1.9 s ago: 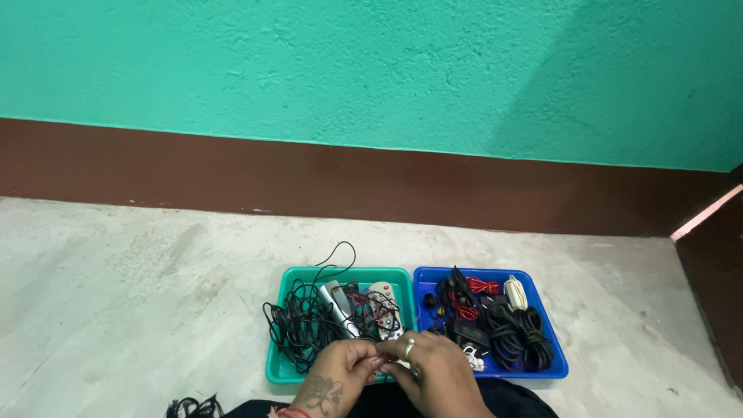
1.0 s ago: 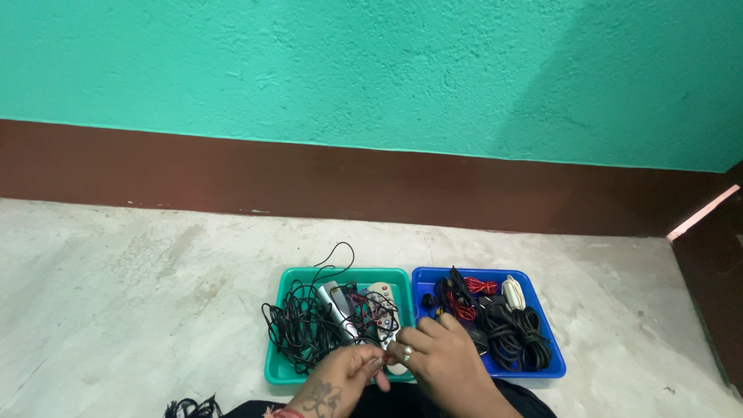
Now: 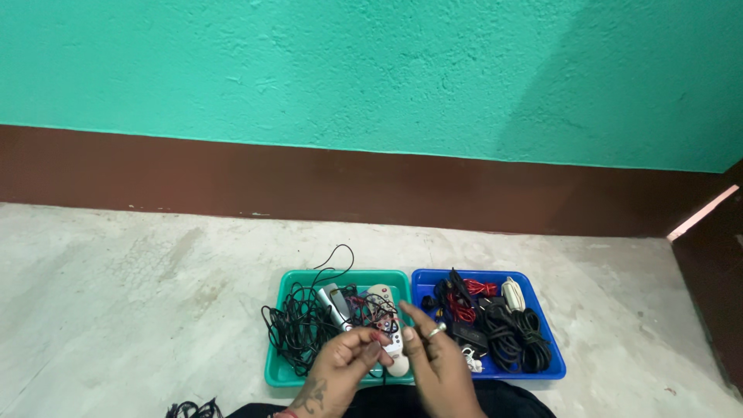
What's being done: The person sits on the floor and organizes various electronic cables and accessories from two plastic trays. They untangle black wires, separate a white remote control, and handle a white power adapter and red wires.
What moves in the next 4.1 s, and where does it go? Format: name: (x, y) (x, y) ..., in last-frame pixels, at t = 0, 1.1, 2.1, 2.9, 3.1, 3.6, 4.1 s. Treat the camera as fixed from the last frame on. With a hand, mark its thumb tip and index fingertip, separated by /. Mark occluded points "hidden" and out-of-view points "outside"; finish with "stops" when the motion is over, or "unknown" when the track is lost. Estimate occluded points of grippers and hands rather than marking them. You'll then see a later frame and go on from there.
thin red wire: (376, 339) (374, 338) (351, 326) (380, 365) (383, 367) (389, 368) (399, 374)
left hand: (381, 347)/(390, 346) (374, 341)/(385, 340) (356, 330)/(365, 332) (376, 378)/(379, 382) (379, 377)/(386, 373) (370, 378)/(386, 374) (391, 371)/(399, 390)
right hand: (407, 338)/(402, 314) (383, 358)/(378, 335) (377, 378)/(369, 364) (392, 373)/(384, 365) (396, 369)/(389, 366) (399, 373)/(399, 367) (406, 370)/(405, 368)

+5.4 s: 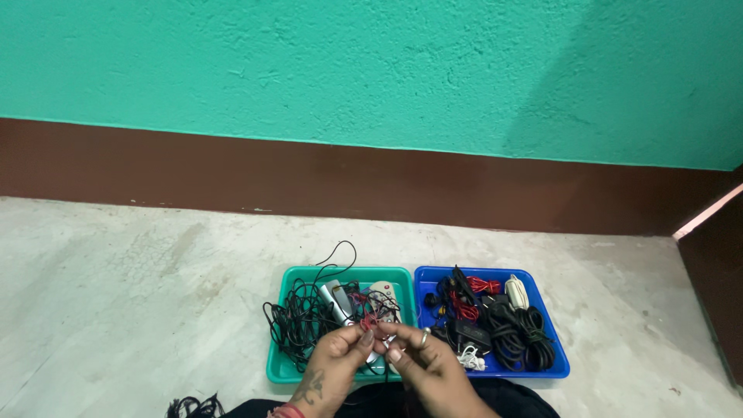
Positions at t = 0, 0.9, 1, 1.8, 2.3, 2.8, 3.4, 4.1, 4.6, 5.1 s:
thin red wire: (368, 326) (368, 326) (368, 329) (387, 349) (388, 367) (389, 364) (392, 362) (373, 324) (372, 327) (359, 319)
left hand: (372, 334)/(385, 343) (371, 337)/(384, 329) (371, 338)/(385, 332) (385, 359)/(395, 360) (388, 371)/(394, 381) (391, 371)/(394, 370) (391, 361)/(403, 377) (371, 331)/(385, 344) (372, 331)/(382, 353) (356, 326)/(371, 334)
right hand: (393, 354)/(380, 328) (385, 365)/(373, 340) (385, 364)/(372, 341) (398, 362)/(398, 352) (402, 374)/(384, 356) (404, 359)/(393, 353) (400, 357)/(396, 351) (407, 338)/(399, 324) (391, 353)/(380, 331) (374, 364)/(383, 348)

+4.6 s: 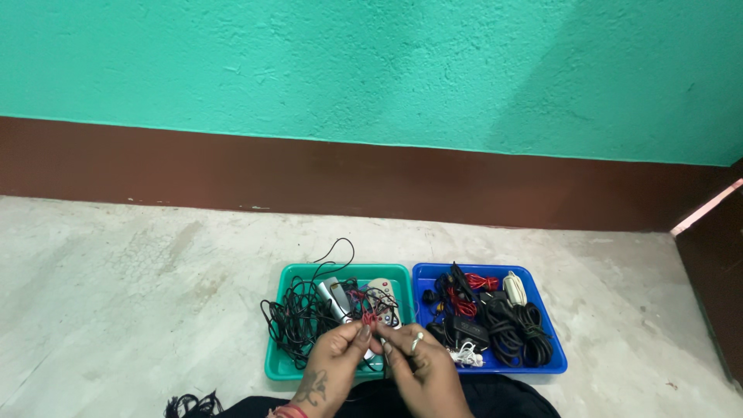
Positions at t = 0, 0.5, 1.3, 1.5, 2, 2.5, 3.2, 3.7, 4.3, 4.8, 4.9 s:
thin red wire: (369, 323) (356, 315) (384, 352) (384, 354) (395, 355) (381, 336) (368, 323) (362, 319) (359, 322) (386, 345) (387, 345)
left hand: (369, 327)/(380, 348) (353, 323)/(369, 330) (384, 356)/(390, 362) (387, 362)/(391, 356) (391, 355)/(400, 374) (379, 342)/(393, 348) (366, 334)/(375, 333) (362, 329)/(380, 328) (363, 329)/(374, 336) (381, 354)/(389, 352) (384, 356)/(392, 351)
right hand: (388, 349)/(377, 327) (372, 360)/(381, 344) (395, 354)/(387, 341) (400, 352)/(393, 345) (408, 348)/(402, 341) (408, 331)/(406, 318) (386, 358)/(379, 331) (377, 365)/(367, 333) (387, 366)/(383, 356) (397, 348)/(399, 337) (397, 350)/(399, 339)

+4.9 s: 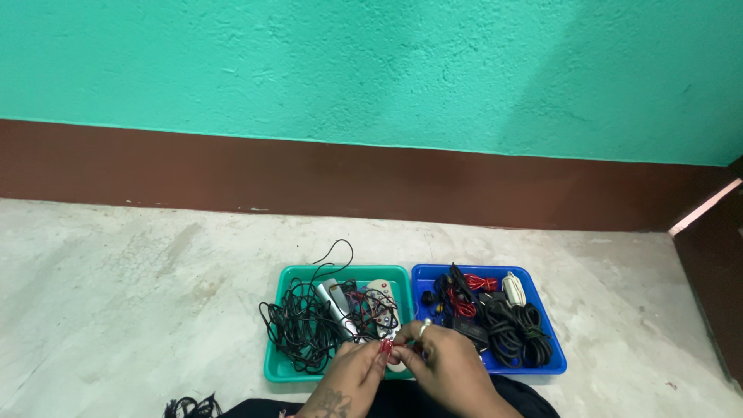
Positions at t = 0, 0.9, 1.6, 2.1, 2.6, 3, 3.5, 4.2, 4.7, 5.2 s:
thin red wire: (387, 348) (395, 363) (374, 329) (379, 332) (364, 332) (374, 338) (393, 365) (392, 345) (407, 369) (424, 395)
left hand: (384, 360)/(392, 354) (390, 357)/(405, 373) (370, 331)/(384, 348) (376, 338)/(391, 346) (361, 334)/(364, 335) (365, 350)/(367, 345) (383, 374)/(390, 365) (377, 359)/(385, 348) (372, 373)/(380, 364) (402, 394)/(400, 388)
right hand: (397, 353)/(399, 342) (408, 354)/(401, 347) (418, 327)/(412, 318) (398, 350)/(397, 326) (405, 350)/(394, 333) (390, 362)/(381, 348) (394, 353)/(393, 349) (404, 341)/(398, 352) (395, 369)/(394, 360) (419, 385)/(421, 381)

